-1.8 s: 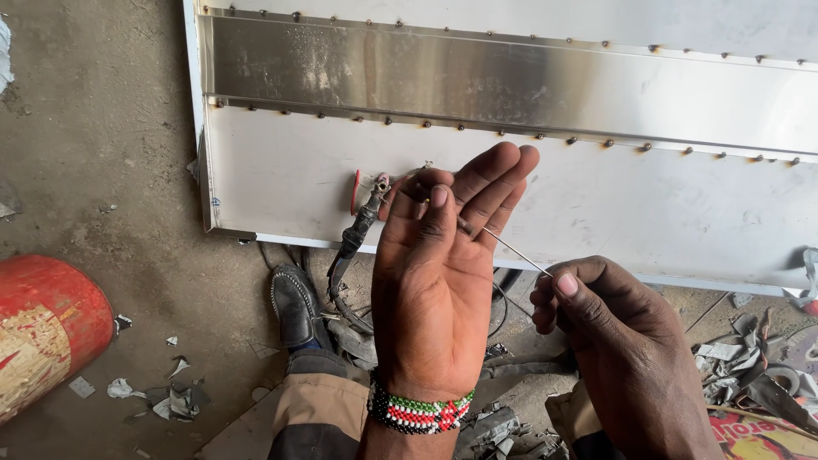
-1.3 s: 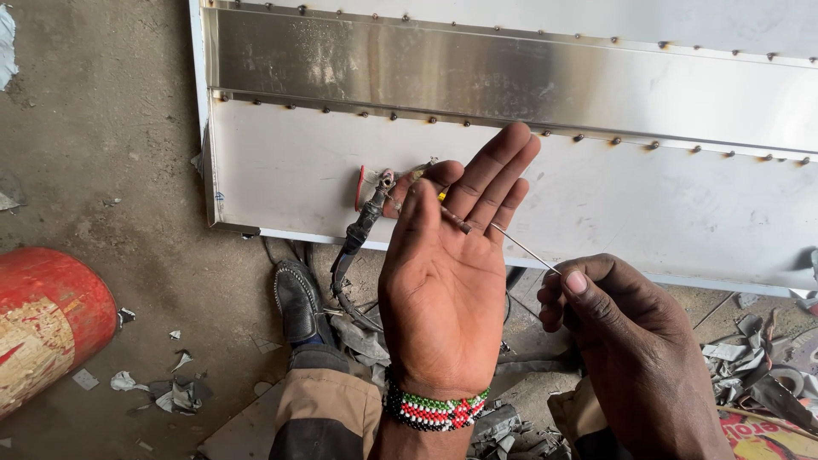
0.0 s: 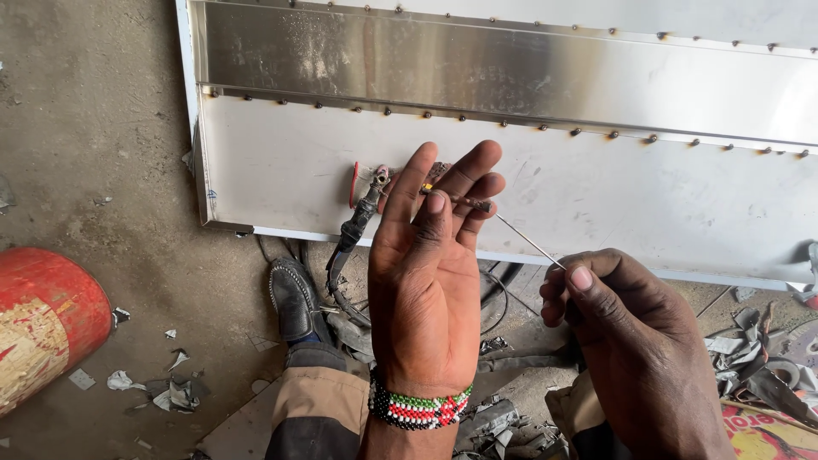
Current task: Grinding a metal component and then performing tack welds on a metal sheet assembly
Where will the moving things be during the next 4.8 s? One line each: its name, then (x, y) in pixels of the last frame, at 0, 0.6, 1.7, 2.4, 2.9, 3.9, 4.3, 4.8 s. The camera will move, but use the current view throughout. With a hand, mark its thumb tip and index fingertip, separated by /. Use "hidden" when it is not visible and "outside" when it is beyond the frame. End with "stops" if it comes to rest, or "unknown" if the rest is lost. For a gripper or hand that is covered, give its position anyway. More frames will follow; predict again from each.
thin tungsten electrode rod: (529, 240) (531, 267) (581, 261) (571, 241) (552, 240) (557, 250) (518, 260) (492, 255)
small copper collet sleeve: (468, 202) (487, 217) (563, 233) (560, 224) (536, 221) (544, 235) (505, 247) (478, 245)
black TIG welding torch with pink nozzle: (364, 210) (364, 210) (364, 210) (364, 210) (364, 210) (362, 212) (367, 218) (422, 271)
left hand: (438, 204)/(437, 149) (519, 228)/(513, 223) (592, 273)/(550, 215) (570, 248)/(540, 218) (561, 255)/(528, 218) (375, 235)/(360, 231) (376, 233)/(367, 238) (458, 307)/(431, 255)
right hand: (574, 272)/(567, 298) (546, 296)/(553, 307) (568, 286)/(560, 286) (578, 268)/(575, 289) (572, 274)/(560, 281) (567, 267)/(568, 290) (529, 277)/(533, 297) (507, 270)/(511, 295)

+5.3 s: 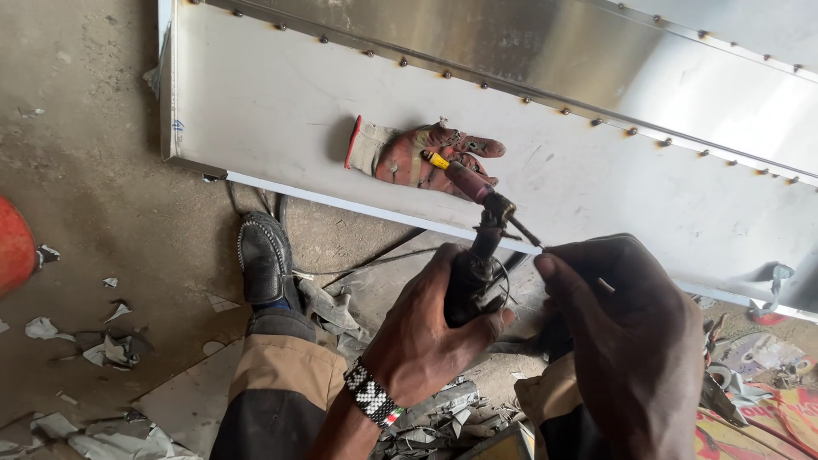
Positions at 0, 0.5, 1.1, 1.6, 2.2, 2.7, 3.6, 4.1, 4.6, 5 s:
black TIG welding torch with pink nozzle: (478, 261) (383, 281) (330, 267) (338, 266) (356, 274) (360, 281) (368, 276) (378, 275) (381, 282) (409, 321)
long yellow torch back cap: (444, 164) (444, 164) (455, 183) (489, 166) (435, 216) (439, 229) (477, 243) (474, 241) (476, 255) (489, 302)
left hand: (507, 315)/(488, 275) (360, 273)/(417, 261) (347, 272)/(369, 278) (355, 274)/(380, 276) (379, 288)/(391, 259) (396, 289)/(392, 264) (380, 291)/(390, 251) (390, 293)/(397, 250) (395, 303)/(395, 256) (275, 263)/(298, 215)
right hand: (545, 264)/(553, 271) (476, 203)/(480, 206) (459, 204)/(473, 201) (484, 180)/(486, 169) (445, 232)/(416, 199) (438, 241)/(431, 218) (466, 275)/(487, 251) (460, 262)/(474, 250) (479, 258)/(479, 277) (483, 288)/(494, 344)

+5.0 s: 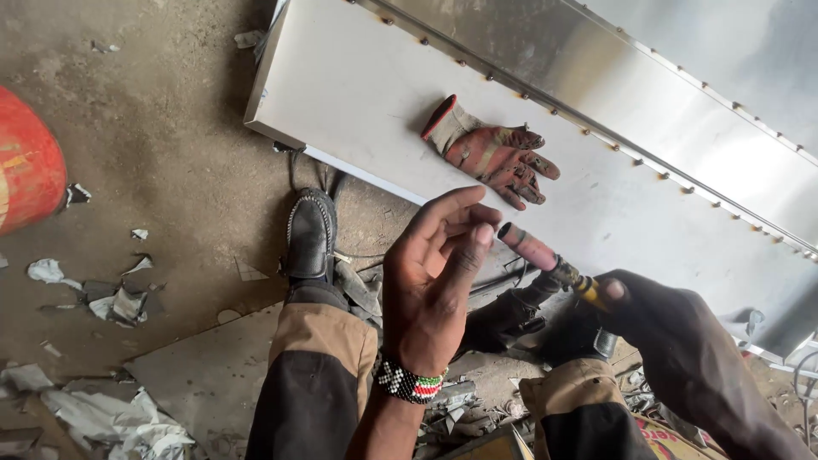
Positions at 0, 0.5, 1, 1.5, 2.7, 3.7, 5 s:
black TIG welding torch with pink nozzle: (521, 304) (519, 305) (515, 295) (549, 262) (543, 202) (516, 205) (516, 205)
long yellow torch back cap: (594, 296) (589, 302) (570, 303) (624, 222) (586, 154) (561, 184) (561, 184)
tattered red and grey work glove: (489, 153) (489, 153) (489, 153) (489, 153) (413, 159) hidden (577, 177)
left hand: (485, 232)/(484, 196) (485, 234)/(480, 202) (526, 257)/(486, 194) (528, 297)/(518, 288) (404, 164)/(394, 159) outside outside
right hand: (610, 282)/(595, 332) (605, 295)/(596, 333) (578, 299)/(573, 331) (760, 218)/(713, 208) (532, 222)/(573, 211) unknown

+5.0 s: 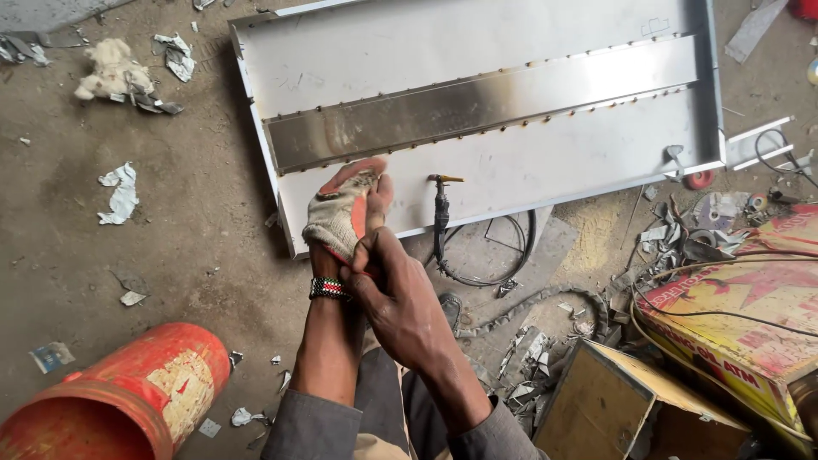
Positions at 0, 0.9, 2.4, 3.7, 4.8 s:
tattered red and grey work glove: (348, 211) (379, 225) (416, 277) (429, 320) (411, 302)
left hand: (350, 165)/(367, 147) (347, 156)/(398, 116) (422, 244)/(400, 198) (417, 254)/(424, 201) (415, 239)/(408, 185)
right hand: (345, 277)/(356, 267) (393, 331)/(372, 321) (425, 254)/(428, 251) (471, 227)/(456, 232) (428, 343)/(430, 382)

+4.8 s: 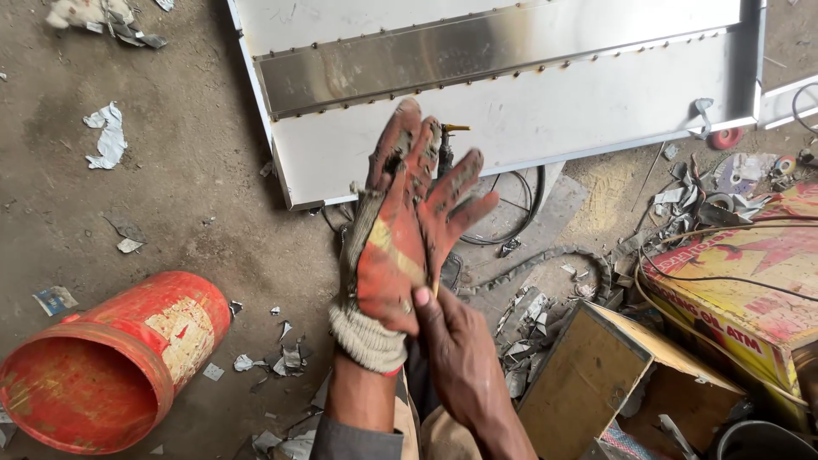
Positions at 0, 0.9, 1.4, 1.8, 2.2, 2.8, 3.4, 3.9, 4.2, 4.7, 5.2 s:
tattered red and grey work glove: (400, 243) (389, 253) (408, 247) (410, 245) (415, 246) (422, 248) (419, 249) (412, 248) (406, 237) (390, 236) (357, 247)
left hand: (407, 172)/(402, 112) (396, 190)/(401, 150) (400, 172)/(442, 161) (371, 168)/(441, 146) (371, 177)/(445, 147) (402, 186)/(444, 159) (447, 188)/(451, 150) (403, 182)/(434, 147) (377, 169)/(425, 129) (364, 173)/(375, 145) (350, 188)/(347, 161)
right hand: (420, 291)/(421, 333) (413, 277)/(415, 290) (482, 202)/(473, 203) (465, 191)/(468, 180) (473, 167)/(480, 151) (484, 174)/(481, 178) (473, 174)/(471, 158) (496, 180)/(506, 170) (471, 210)/(460, 221) (412, 306)/(428, 276) (396, 346)/(398, 345)

